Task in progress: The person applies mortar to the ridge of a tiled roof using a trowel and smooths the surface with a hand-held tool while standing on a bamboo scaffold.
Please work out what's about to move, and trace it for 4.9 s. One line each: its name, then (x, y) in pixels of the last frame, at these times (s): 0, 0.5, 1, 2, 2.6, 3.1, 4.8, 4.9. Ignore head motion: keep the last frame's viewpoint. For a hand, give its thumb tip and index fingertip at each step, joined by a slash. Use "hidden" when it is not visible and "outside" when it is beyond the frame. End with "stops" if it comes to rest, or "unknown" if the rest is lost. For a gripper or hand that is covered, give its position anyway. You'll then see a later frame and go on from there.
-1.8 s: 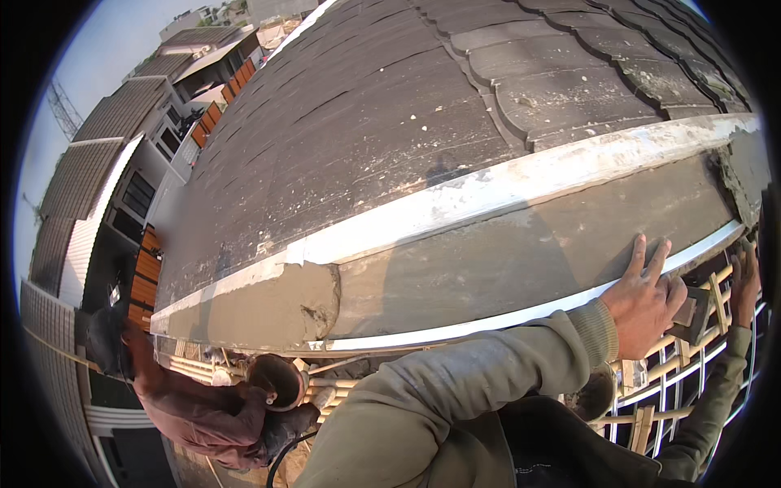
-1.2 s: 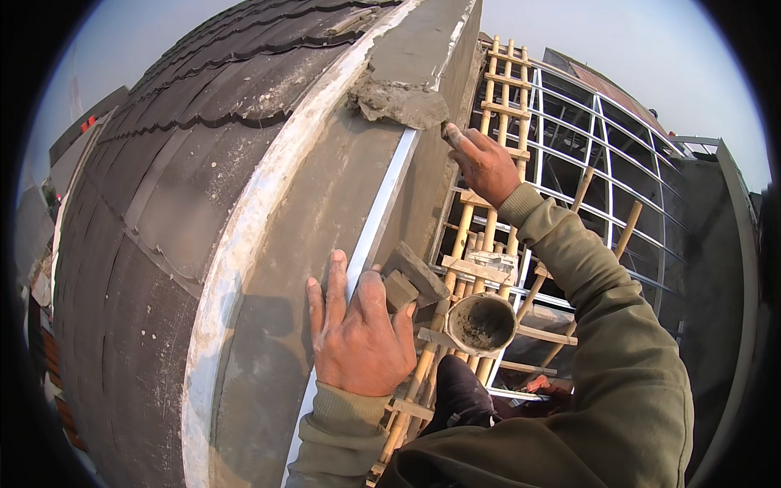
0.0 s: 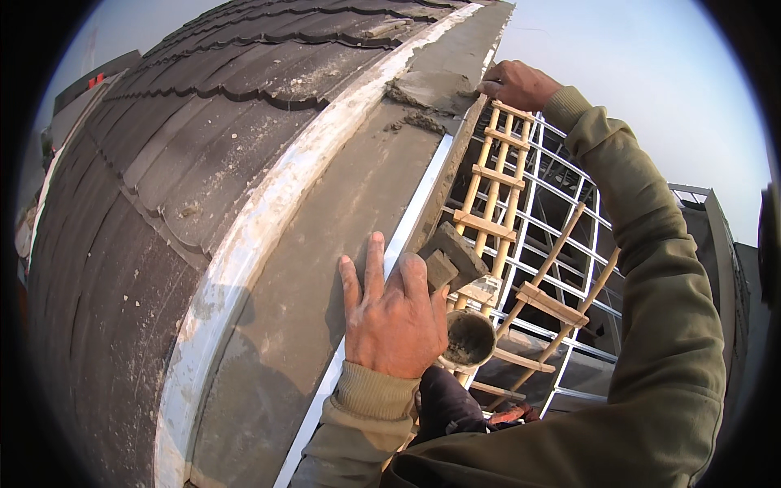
metal trowel: (444, 90) (444, 90) (481, 127) (426, 117) (456, 58) (427, 72) (472, 68) (469, 66)
wooden plastering float: (450, 260) (442, 258) (440, 254) (439, 258) (446, 260) (444, 262) (429, 274) (428, 274)
right hand: (481, 85)/(488, 88) (482, 92)/(497, 108) (522, 119)/(537, 127) (470, 96)/(480, 107) (481, 55)/(488, 60) (455, 58)/(470, 75) (499, 70)/(504, 68) (500, 60)/(506, 59)

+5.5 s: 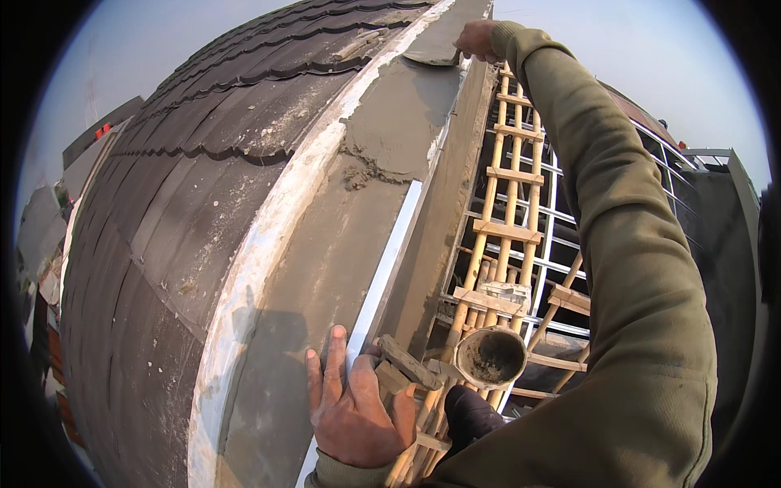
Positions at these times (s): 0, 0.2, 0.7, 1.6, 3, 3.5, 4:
metal trowel: (434, 56) (402, 93) (420, 105) (442, 57) hidden hidden hidden
wooden plastering float: (403, 368) (403, 362) (403, 361) (404, 364) (416, 317) (157, 346) (194, 348)
left hand: (396, 393)/(362, 353) (403, 383)/(367, 352) (403, 382)/(369, 351) (403, 387)/(369, 353) (430, 361)/(369, 324) (165, 362)/(168, 366) (201, 369)/(183, 372)
right hand: (455, 45)/(469, 57) (432, 73)/(450, 85) (438, 80)/(449, 77) (457, 46)/(468, 58) (437, 229)/(429, 212) unknown

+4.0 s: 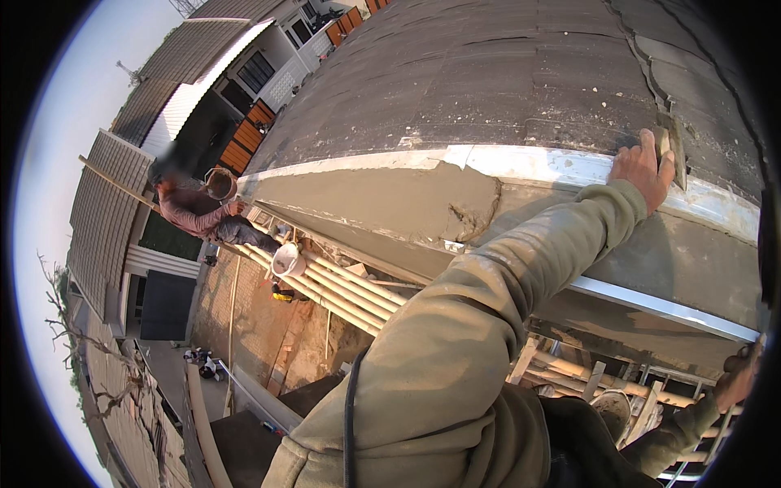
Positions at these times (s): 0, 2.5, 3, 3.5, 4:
metal trowel: hidden (676, 348) (674, 356) (625, 341) (644, 344)
wooden plastering float: (671, 149) hidden (665, 142) (674, 132) (365, 118)

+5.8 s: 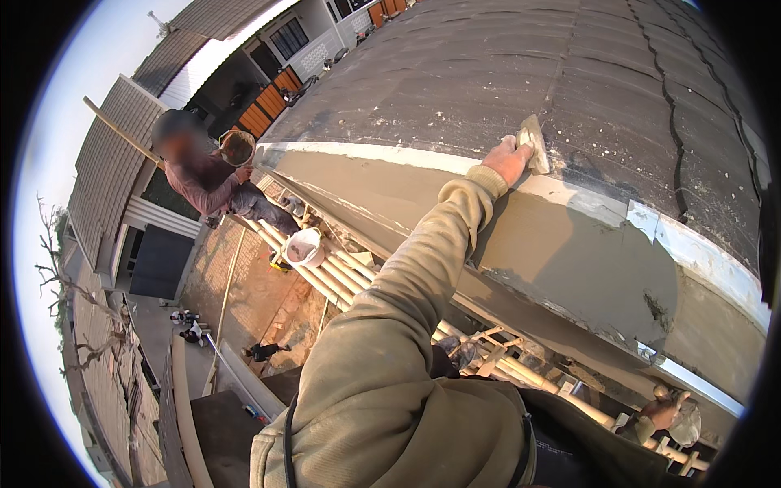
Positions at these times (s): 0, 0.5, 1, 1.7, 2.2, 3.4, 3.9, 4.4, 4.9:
metal trowel: (683, 421) (679, 417) (674, 419) (672, 420) (534, 448) (442, 457) (526, 473) (627, 443) outside
wooden plastering float: (532, 144) (505, 138) (520, 141) (510, 135) (599, 411) (588, 362) (575, 369) (593, 376) (595, 372)
left hand: (530, 145)/(518, 150) (504, 137)/(503, 140) (516, 137)/(521, 142) (504, 131)/(513, 133) (579, 421)/(623, 392) (574, 360)/(598, 353) (565, 370)/(587, 360) (586, 380)/(600, 372) (588, 373)/(604, 366)
right hand: (679, 386)/(673, 393) (681, 387)/(676, 392) (682, 388)/(677, 392) (682, 388)/(674, 393) (525, 437)/(520, 435) (431, 454)/(422, 451) (511, 461)/(508, 468) (606, 444)/(610, 448) (615, 481)/(613, 486)

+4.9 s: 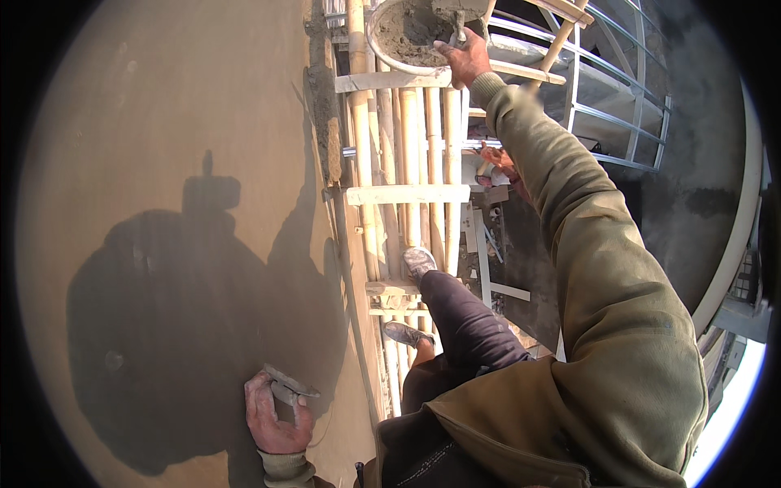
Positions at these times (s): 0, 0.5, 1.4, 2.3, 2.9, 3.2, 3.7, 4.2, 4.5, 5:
metal trowel: (454, 17) (466, 20) (540, 122) (468, 156) (458, 180) (467, 151) (445, 179) (437, 181) (452, 161) (428, 180)
wooden plastering float: (288, 386) (292, 383) (394, 215) (446, 153) (437, 151) (435, 152) (433, 151) (429, 153) stops
mortar bucket with wire handle: (415, 33) (442, 160) (446, 158) (442, 163) stops
left hand: (299, 402)/(272, 380) (297, 401)/(274, 377) (388, 220)/(389, 216) (443, 154)/(431, 149) (435, 153)/(431, 152) (434, 154)/(428, 152) (433, 152)/(421, 147) (428, 153)/(422, 152) stops
right hand: (434, 40)/(442, 31) (460, 47)/(471, 50) (513, 135)/(518, 138) (481, 183)/(481, 186) (472, 194)/(473, 198) (473, 179)/(472, 184) (460, 193)/(462, 195) (448, 191)/(453, 193) (454, 175)/(456, 181) (436, 186)/(436, 190)

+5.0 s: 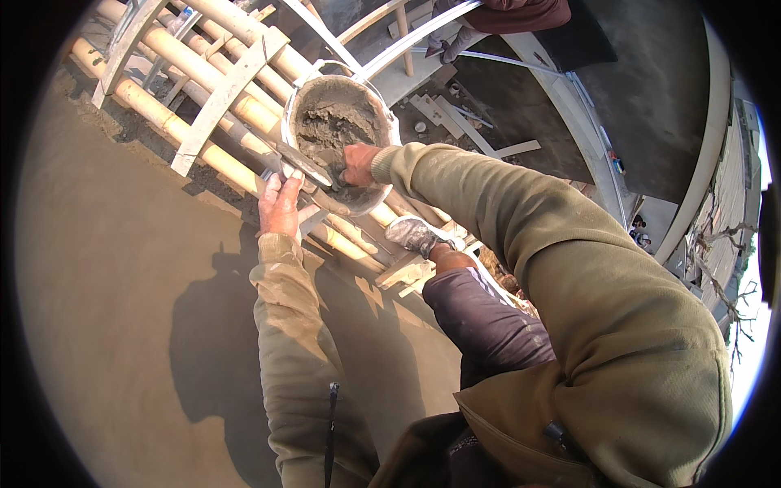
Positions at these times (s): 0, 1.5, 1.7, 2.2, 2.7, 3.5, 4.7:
wooden plastering float: (300, 166) outside outside hidden hidden hidden hidden
left hand: (296, 171)/(295, 167) outside outside unknown

